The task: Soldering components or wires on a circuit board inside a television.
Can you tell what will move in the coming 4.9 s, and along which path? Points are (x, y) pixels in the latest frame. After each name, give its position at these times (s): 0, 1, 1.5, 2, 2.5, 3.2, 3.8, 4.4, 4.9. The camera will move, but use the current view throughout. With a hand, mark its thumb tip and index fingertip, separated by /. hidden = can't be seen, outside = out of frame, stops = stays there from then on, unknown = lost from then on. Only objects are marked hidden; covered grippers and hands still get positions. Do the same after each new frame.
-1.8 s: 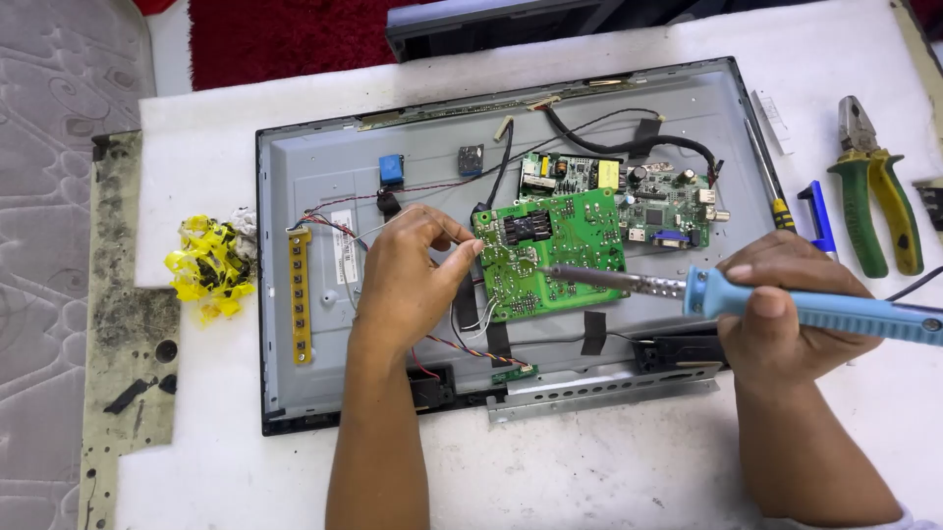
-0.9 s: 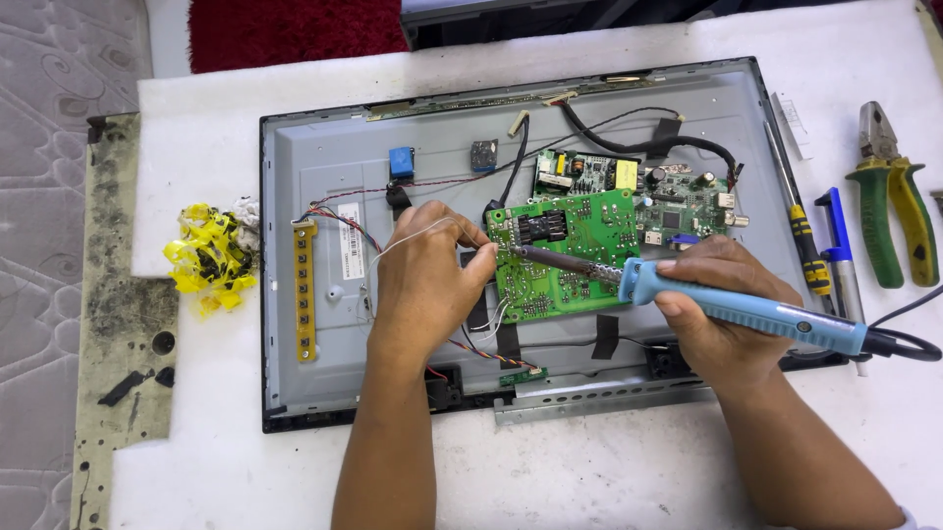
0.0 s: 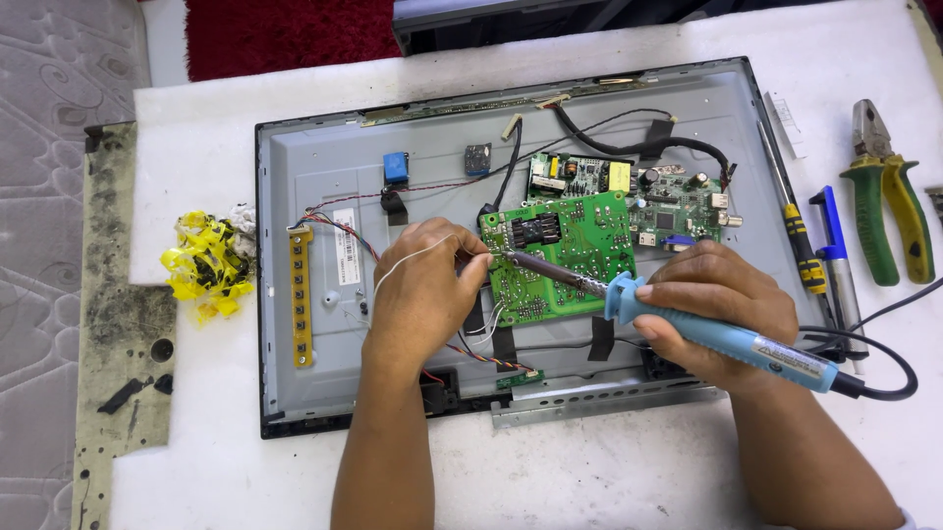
blue soldering iron: (663, 314) (662, 308) (676, 305) stops
right hand: (634, 319)/(646, 294) (633, 317)/(646, 287) (651, 313)/(661, 282) stops

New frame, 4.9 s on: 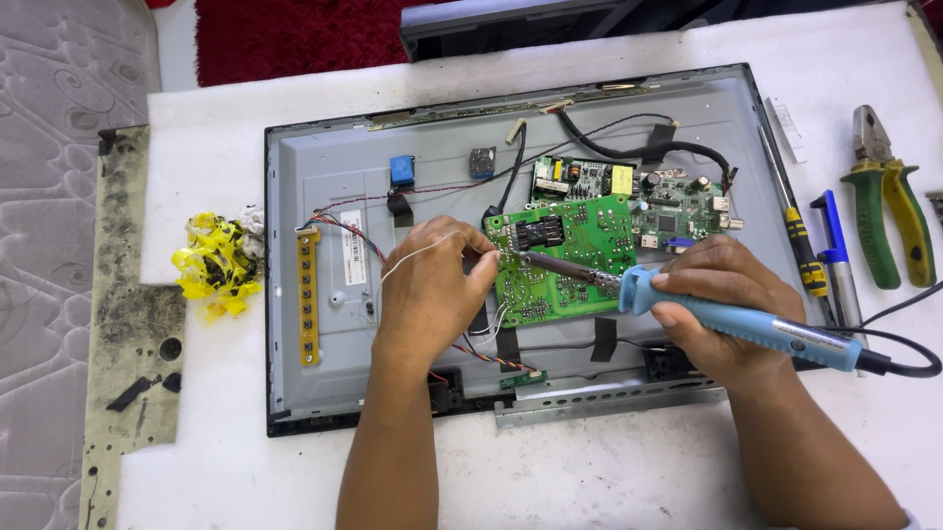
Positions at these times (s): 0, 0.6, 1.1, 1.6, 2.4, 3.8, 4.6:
right hand: (650, 307)/(664, 282) (656, 307)/(667, 278) (668, 295)/(677, 273) (650, 304)/(664, 279) (656, 303)/(665, 277) (656, 298)/(668, 274) (645, 301)/(659, 280)

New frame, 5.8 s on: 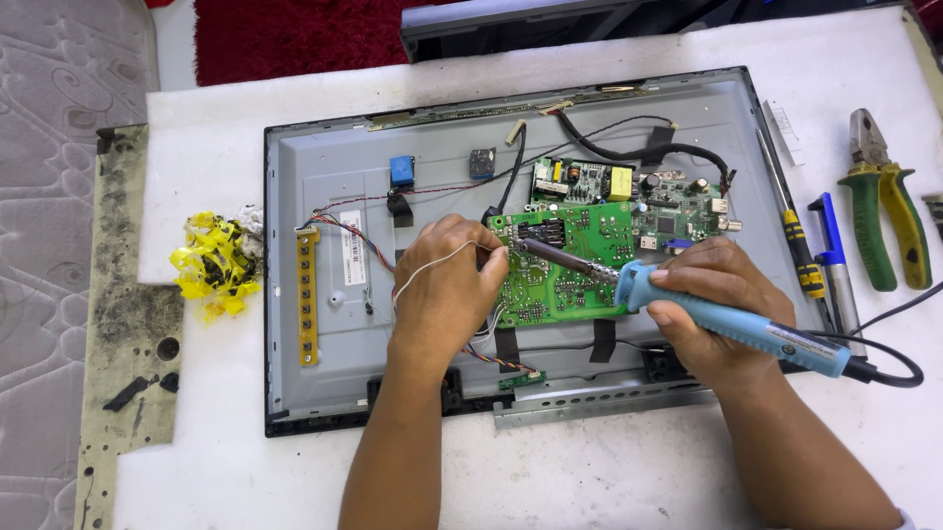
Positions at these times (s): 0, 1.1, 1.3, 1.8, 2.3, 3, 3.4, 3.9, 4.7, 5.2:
blue soldering iron: (675, 302) (671, 302) (666, 303) (676, 300) (662, 301) (668, 298) (665, 298) (678, 292) (710, 220) (704, 197)
thin silver solder wire: (424, 266) (420, 265) (423, 267) (423, 265) (418, 264) (423, 265) (425, 265) (404, 256) (410, 247) (422, 249)
bright green circuit board: (563, 265) (563, 265) (563, 265) (563, 265) (563, 265) (563, 265) (563, 265) (565, 279) (567, 272) (579, 254)
left hand: (501, 252)/(497, 254) (489, 241)/(489, 243) (491, 244)/(489, 245) (495, 242)/(492, 246) (482, 243)/(479, 247) (492, 236)/(488, 241) (497, 237)/(491, 241) (487, 238)/(482, 244) (485, 250)/(484, 269) (495, 252)/(495, 264)
right hand: (650, 303)/(663, 276) (645, 304)/(661, 275) (642, 303)/(655, 277) (651, 303)/(667, 275) (638, 303)/(653, 276) (641, 301)/(658, 273) (640, 303)/(655, 276) (652, 296)/(667, 268) (764, 205)/(721, 206) (759, 189)/(718, 186)

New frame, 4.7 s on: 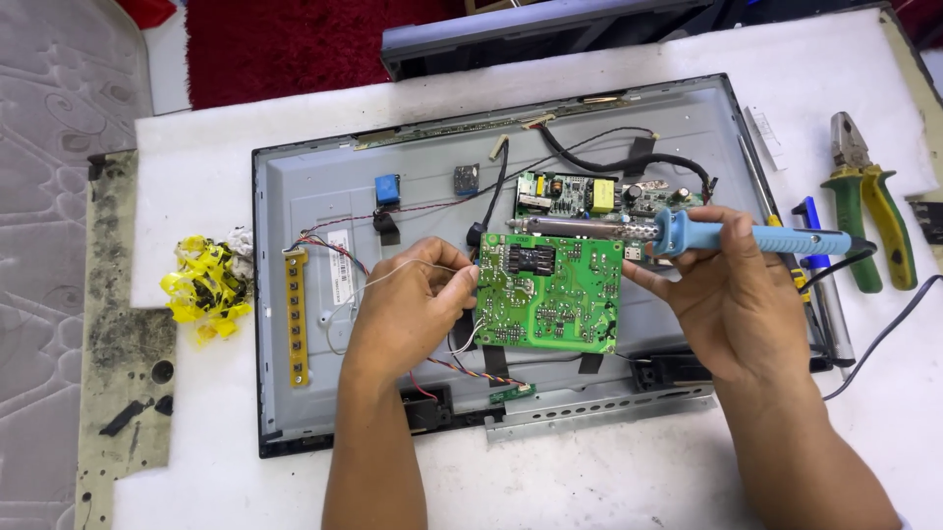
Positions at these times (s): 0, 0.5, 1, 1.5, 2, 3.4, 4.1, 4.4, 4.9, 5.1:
blue soldering iron: (690, 234) (683, 211) (679, 258) (672, 269) (681, 270) (664, 282) (661, 288) (658, 287) (663, 288) (673, 282)
bright green circuit board: (548, 291) (559, 272) (558, 272) (561, 277) stops
right hand: (741, 219)/(700, 219) (735, 204)/(697, 199) (691, 248)/(670, 242) (675, 252)/(662, 254) (684, 257)/(671, 254) (665, 270)/(652, 263) (661, 277)/(645, 270) (657, 273)/(643, 269) (662, 280)/(649, 272) (674, 270)/(660, 265)

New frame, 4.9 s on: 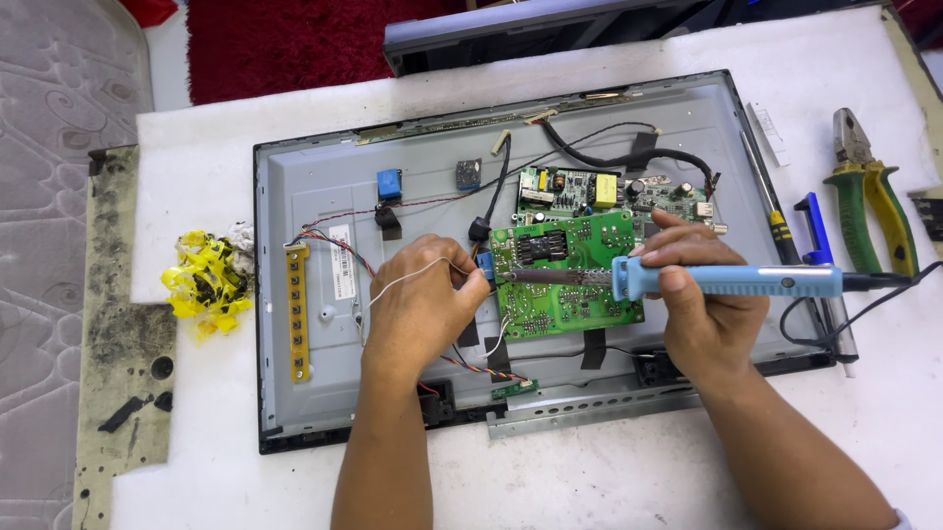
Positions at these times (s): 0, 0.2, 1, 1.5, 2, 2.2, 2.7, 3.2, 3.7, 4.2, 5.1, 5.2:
blue soldering iron: (666, 278) (676, 272) (681, 286) (696, 283) (739, 280) (740, 283) (750, 287) (757, 286) (844, 223) (842, 229) (777, 240) (783, 242)
thin silver solder wire: (405, 277) (399, 273) (422, 281) (432, 283) (465, 302) (461, 302) (468, 304) (485, 316) (468, 301) (488, 271) stops
left hand: (475, 275)/(472, 284) (472, 272)/(469, 283) (497, 274)/(492, 284) (500, 276)/(491, 284) (528, 277)/(519, 283) (523, 273)/(512, 278) (537, 278)/(523, 284) (554, 286)/(541, 289) (537, 273)/(530, 278) (562, 245)/(554, 248) (559, 251)/(553, 258) (557, 254)/(550, 263)
right hand: (665, 270)/(652, 262) (678, 260)/(663, 256) (675, 276)/(668, 276) (690, 272)/(683, 272) (732, 259)/(726, 270) (738, 263)/(726, 270) (744, 263)/(735, 275) (746, 258)/(738, 276) (883, 185)/(844, 208) (872, 189)/(820, 214) (783, 209)/(757, 226) (791, 211)/(764, 228)

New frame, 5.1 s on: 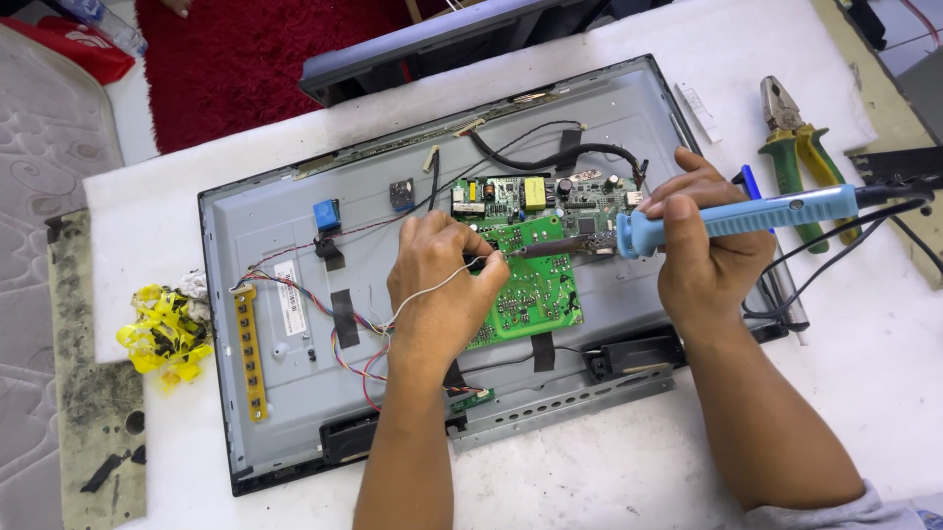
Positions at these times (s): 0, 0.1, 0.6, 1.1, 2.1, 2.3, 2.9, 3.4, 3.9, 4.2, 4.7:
blue soldering iron: (678, 227) (684, 228) (694, 227) (730, 216) (731, 219) (732, 218) (733, 222) (732, 225) (734, 228) stops
thin silver solder wire: (429, 289) (429, 290) (432, 290) (465, 298) (476, 302) stops
left hand: (493, 259)/(488, 267) (491, 262)/(486, 272) (496, 260)/(490, 268) (535, 255)/(525, 259) (536, 255)/(530, 262) (531, 257)/(522, 266) (534, 259)/(525, 267) (533, 255)/(524, 263) (533, 255)/(524, 261) (531, 265)/(522, 268) (537, 262)/(529, 270)
right hand: (677, 197)/(660, 215) (684, 198)/(667, 216) (693, 194)/(679, 214) (738, 180)/(712, 203) (736, 183)/(712, 208) (737, 182)/(713, 207) (737, 188)/(713, 213) (736, 193)/(714, 215) (738, 195)/(714, 219) (744, 193)/(722, 218) (747, 193)/(724, 218)

